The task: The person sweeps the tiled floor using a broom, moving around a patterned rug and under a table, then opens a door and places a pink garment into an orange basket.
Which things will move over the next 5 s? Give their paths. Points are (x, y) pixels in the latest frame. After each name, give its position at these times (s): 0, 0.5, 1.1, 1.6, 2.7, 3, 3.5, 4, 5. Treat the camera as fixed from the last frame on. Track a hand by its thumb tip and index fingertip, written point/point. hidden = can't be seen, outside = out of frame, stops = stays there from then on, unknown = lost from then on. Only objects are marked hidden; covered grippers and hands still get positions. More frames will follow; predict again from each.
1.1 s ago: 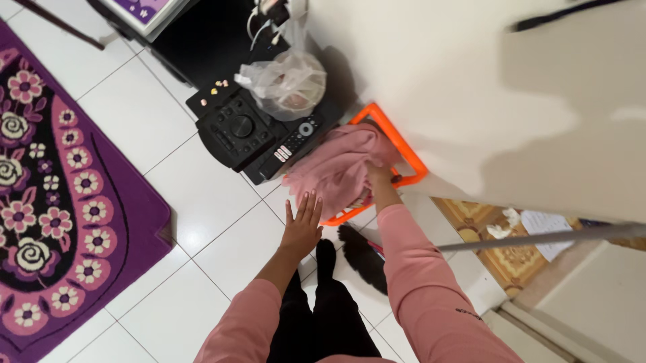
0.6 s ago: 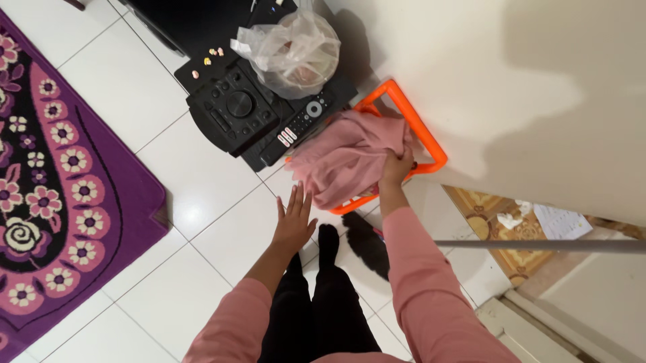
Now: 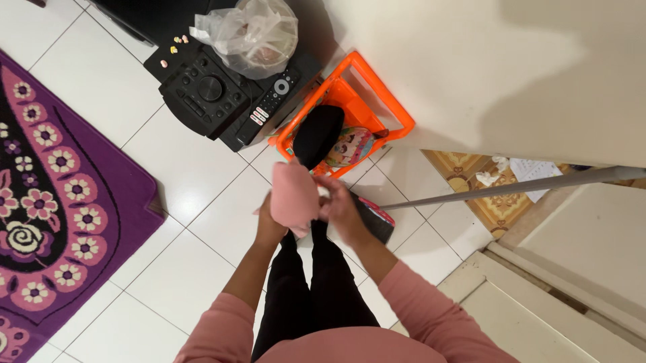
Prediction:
pink garment: (294, 196) (294, 183) (294, 188) (295, 185) (312, 166) (332, 150) (330, 140) (348, 137) (358, 139)
black cap: (317, 134) (317, 134) (318, 130) (320, 134) (326, 108) stops
left hand: (297, 201)/(285, 187) (286, 186)/(280, 174) (288, 192)/(282, 180) (288, 186)/(283, 177) (310, 166)/(311, 154) (324, 151)/(320, 135) (315, 144)/(315, 136) (308, 177)/(307, 171) (302, 197)/(303, 191)
right hand: (322, 206)/(323, 182) (317, 146)/(324, 141) (335, 145)/(341, 141) (341, 143)/(339, 134) (325, 172)/(342, 140) (348, 149)/(346, 128) (351, 140)/(348, 133) (356, 134)/(358, 121) (337, 172)/(336, 163)

